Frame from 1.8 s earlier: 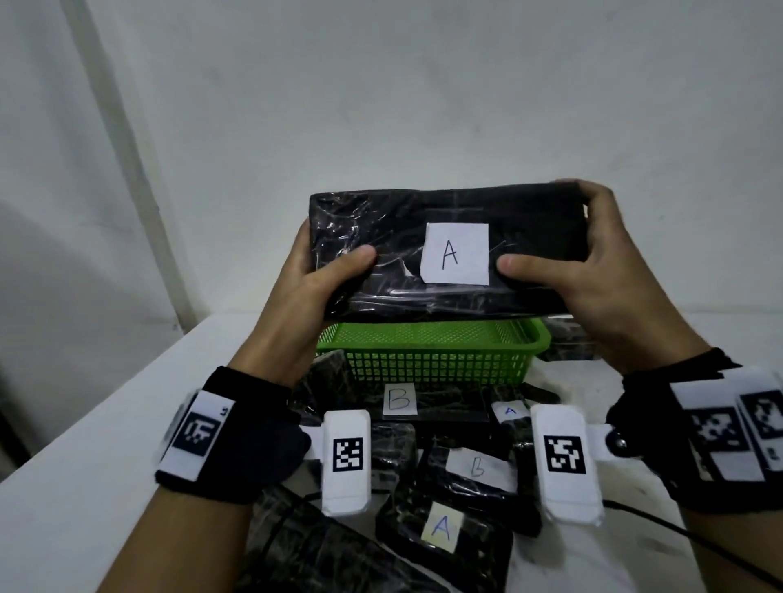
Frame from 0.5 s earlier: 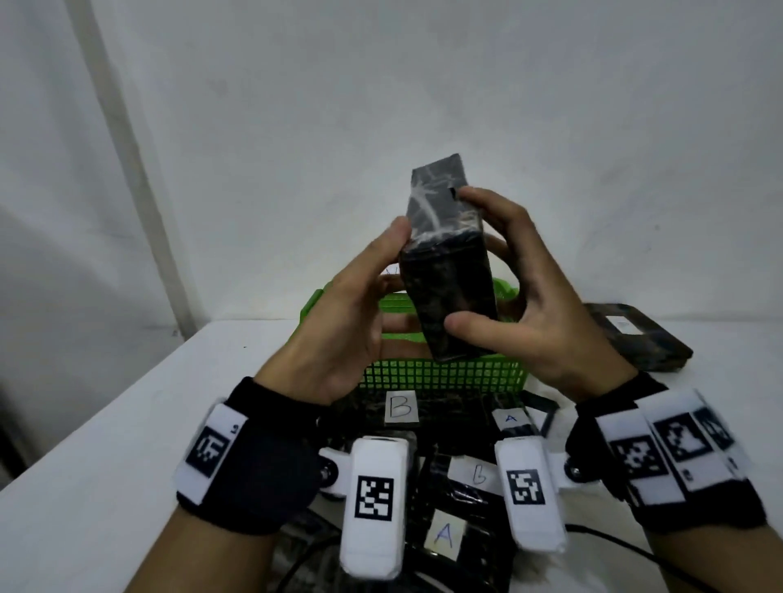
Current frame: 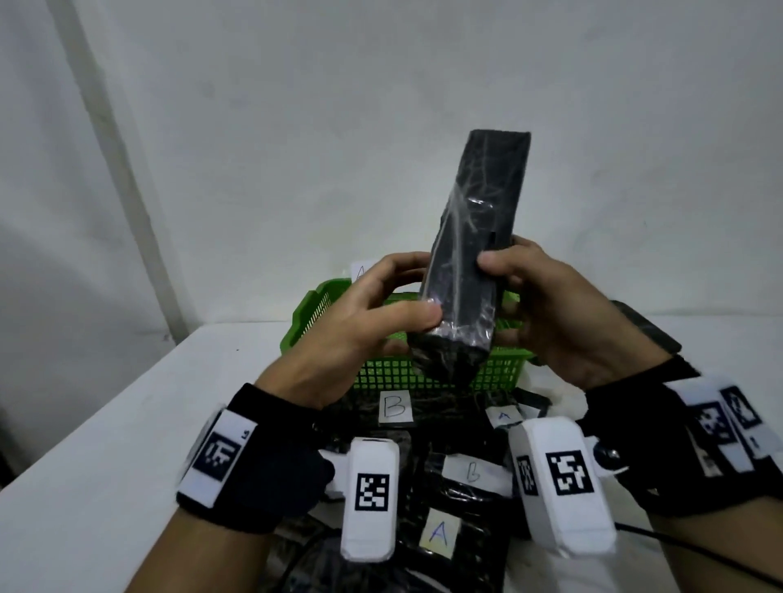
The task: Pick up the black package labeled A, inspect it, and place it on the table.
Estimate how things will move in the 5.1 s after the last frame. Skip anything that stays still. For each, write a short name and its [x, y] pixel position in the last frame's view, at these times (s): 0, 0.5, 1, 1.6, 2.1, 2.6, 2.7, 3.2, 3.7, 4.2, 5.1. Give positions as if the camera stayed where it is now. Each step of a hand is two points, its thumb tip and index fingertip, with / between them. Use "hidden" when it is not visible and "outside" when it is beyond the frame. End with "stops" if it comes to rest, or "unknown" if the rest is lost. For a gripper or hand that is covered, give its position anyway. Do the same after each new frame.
large black package labeled A: [472, 254] [485, 218] [468, 212] [425, 292] [395, 266] [460, 214] [482, 239] [529, 238] [581, 279] [653, 332] [637, 371]
left hand: [439, 311]/[442, 260] [463, 326]/[427, 230] [408, 316]/[426, 270] [390, 243]/[423, 246] [376, 266]/[396, 247] [408, 246]/[394, 189] [427, 245]/[388, 160] [502, 249]/[493, 207] [567, 312]/[526, 209] [643, 341]/[635, 334] [671, 413]/[637, 410]
right hand: [467, 268]/[472, 237] [464, 308]/[535, 178] [504, 239]/[479, 169] [424, 298]/[451, 229] [461, 222]/[460, 206] [467, 306]/[524, 155] [489, 326]/[541, 168] [547, 339]/[573, 192] [573, 330]/[605, 215] [700, 362]/[647, 280] [666, 414]/[639, 328]

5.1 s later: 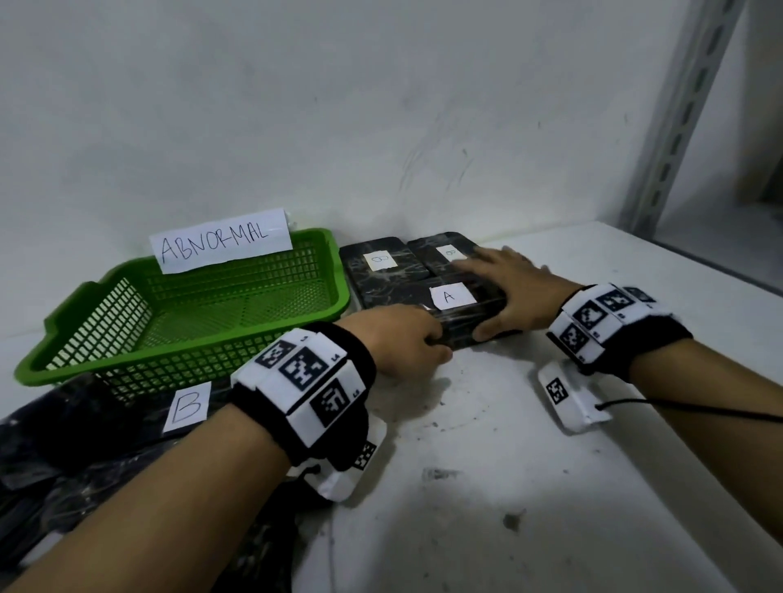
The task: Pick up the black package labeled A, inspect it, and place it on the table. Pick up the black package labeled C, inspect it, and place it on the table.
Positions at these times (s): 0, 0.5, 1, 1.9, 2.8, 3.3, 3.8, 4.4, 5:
large black package labeled A: [438, 308] [452, 308] [448, 311] [401, 330] stops
small black package labeled B: [292, 466] [292, 466] [292, 466] [292, 466] [292, 466] [292, 466] [292, 478] [205, 427] [146, 261]
slim black package labeled A: [308, 407] [308, 407] [308, 407] [308, 407] [308, 407] [308, 407] [284, 457] hidden hidden
left hand: [455, 347]/[439, 346] [460, 337]/[448, 328] [450, 338]/[441, 329] [294, 265]/[310, 274] [223, 500]/[243, 431] [261, 499]/[271, 431] [211, 548]/[247, 449] [133, 485]/[141, 402] [25, 286]/[31, 254]
right hand: [473, 340]/[452, 262] [474, 250]/[466, 277] [461, 295]/[466, 269] [334, 276]/[345, 269] [227, 416]/[275, 383] [319, 442]/[317, 368] [249, 453]/[255, 420] [162, 465]/[215, 416] [111, 266]/[117, 252]

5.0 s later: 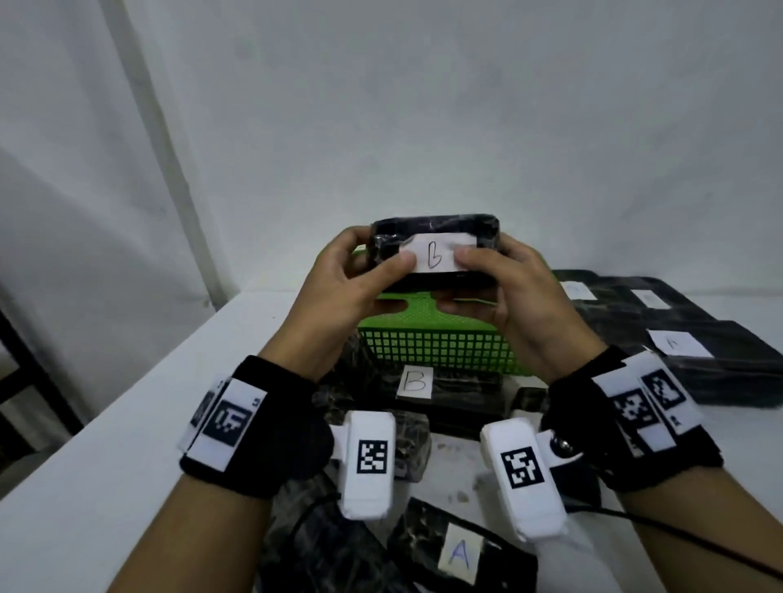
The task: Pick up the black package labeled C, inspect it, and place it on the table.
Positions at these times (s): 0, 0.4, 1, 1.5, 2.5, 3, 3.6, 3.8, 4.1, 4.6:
small black package labeled B: [434, 253] [463, 247] [469, 257] [473, 252] [468, 254] [479, 266] [478, 277] [484, 263] [479, 255] [490, 268]
left hand: [409, 256]/[399, 235] [446, 245]/[430, 235] [456, 257]/[456, 243] [460, 247]/[457, 237] [440, 231]/[452, 235] [452, 243]/[461, 256] [454, 271]/[457, 229] [427, 245]/[451, 227] [467, 257]/[464, 222] [462, 228]/[483, 252]
right hand: [455, 253]/[447, 243] [474, 253]/[478, 230] [487, 253]/[483, 247] [485, 258]/[499, 253] [477, 275]/[499, 240] [487, 274]/[504, 250] [485, 277]/[510, 237] [493, 272]/[515, 224] [499, 250]/[501, 237] [482, 308]/[493, 212]

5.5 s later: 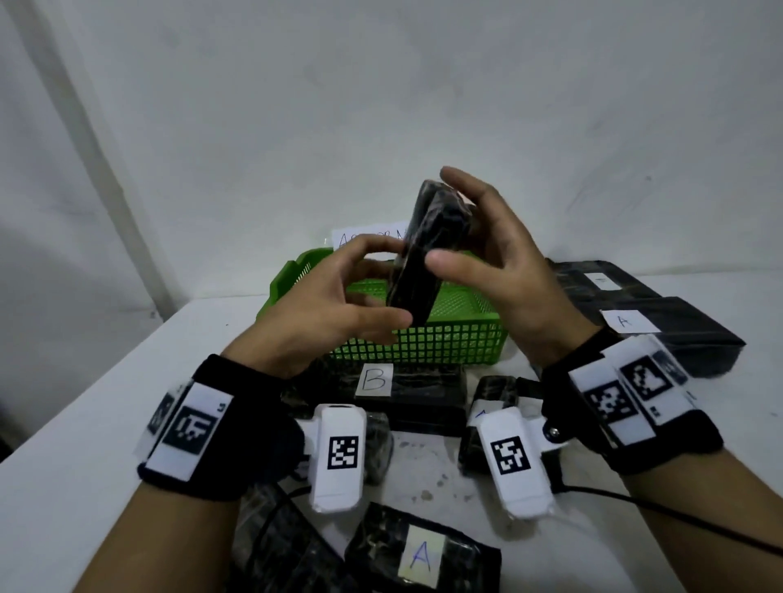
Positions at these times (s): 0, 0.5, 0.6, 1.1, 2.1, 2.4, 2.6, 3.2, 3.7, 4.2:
small black package labeled B: [428, 252] [436, 242] [443, 239] [431, 248] [432, 254] [432, 235] [407, 228] [588, 339] [621, 424] [616, 421]
left hand: [415, 319]/[416, 249] [407, 291]/[417, 212] [403, 260]/[412, 210] [422, 305]/[413, 253] [425, 301]/[418, 220] [413, 259]/[416, 212] [380, 230]/[409, 225] [540, 334]/[548, 335] [602, 435]/[596, 425] [570, 388]/[545, 395]
right hand: [430, 250]/[442, 179] [454, 240]/[416, 225] [441, 252]/[429, 217] [442, 230]/[446, 189] [428, 250]/[429, 224] [476, 176]/[415, 226] [432, 247]/[432, 253] [607, 390]/[586, 321] [628, 458]/[592, 392] [586, 421]/[559, 372]

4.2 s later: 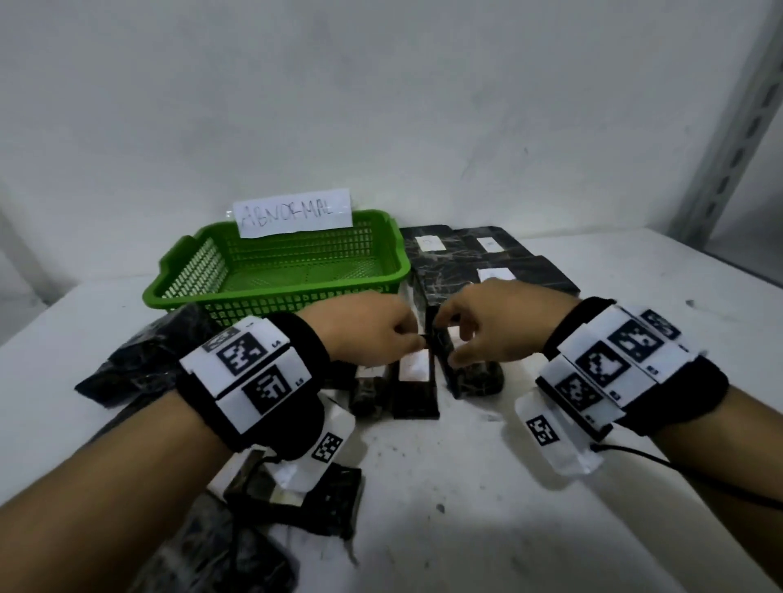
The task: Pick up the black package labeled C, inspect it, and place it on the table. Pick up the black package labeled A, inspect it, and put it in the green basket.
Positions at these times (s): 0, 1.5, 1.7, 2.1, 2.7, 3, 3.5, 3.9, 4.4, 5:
small boxy black package labeled A: [165, 341] [153, 265] [211, 240] [281, 219] [290, 209] [285, 218] [287, 243] [278, 248] [293, 235] [285, 232]
left hand: [427, 336]/[414, 345] [122, 265]/[149, 252] [164, 232]/[184, 223] [237, 197]/[242, 189] [252, 208]/[264, 189] [259, 212]/[264, 203] [266, 238]/[266, 212] [259, 216]/[276, 201] [281, 238]/[279, 209] [253, 217]/[274, 225]
right hand: [444, 363]/[430, 325] [135, 276]/[159, 251] [186, 245]/[211, 223] [254, 236]/[275, 195] [290, 214]/[296, 168] [288, 220]/[302, 178] [295, 231]/[295, 222] [286, 255]/[294, 200] [301, 229]/[301, 206] [279, 239]/[300, 185]

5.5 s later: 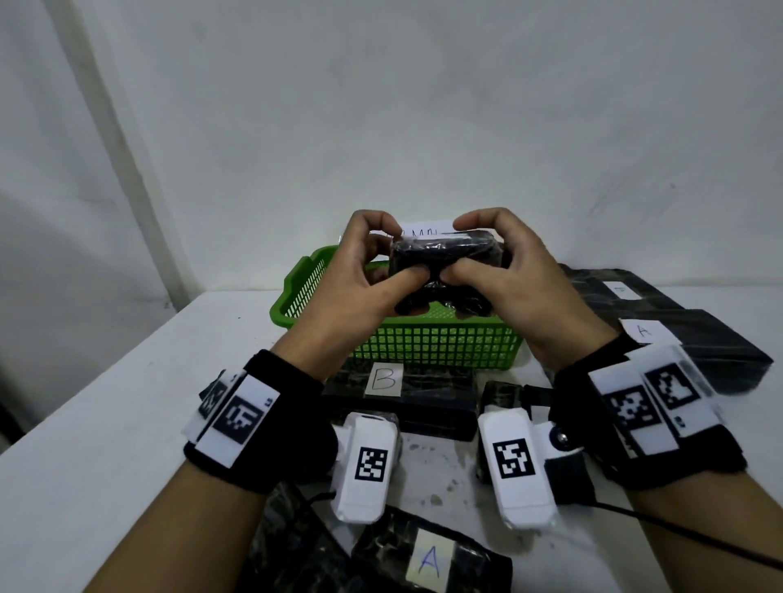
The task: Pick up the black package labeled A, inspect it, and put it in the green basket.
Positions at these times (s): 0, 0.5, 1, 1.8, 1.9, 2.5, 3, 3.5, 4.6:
small boxy black package labeled A: [445, 271] [459, 250] [451, 245] [456, 248] [451, 241] [448, 246] [437, 256] [446, 260] [423, 260]
left hand: [421, 269]/[404, 236] [418, 258]/[417, 227] [404, 245]/[406, 208] [413, 280]/[404, 196] [418, 265]/[406, 199] [447, 277]/[423, 198] [409, 267]/[404, 233] [426, 273]/[414, 215] [419, 250]/[408, 218]
right hand: [442, 269]/[450, 224] [464, 239]/[459, 205] [455, 247]/[469, 204] [456, 243]/[472, 232] [458, 234]/[468, 223] [447, 255]/[469, 218] [444, 245]/[452, 189] [446, 250]/[459, 200] [450, 245]/[433, 220]

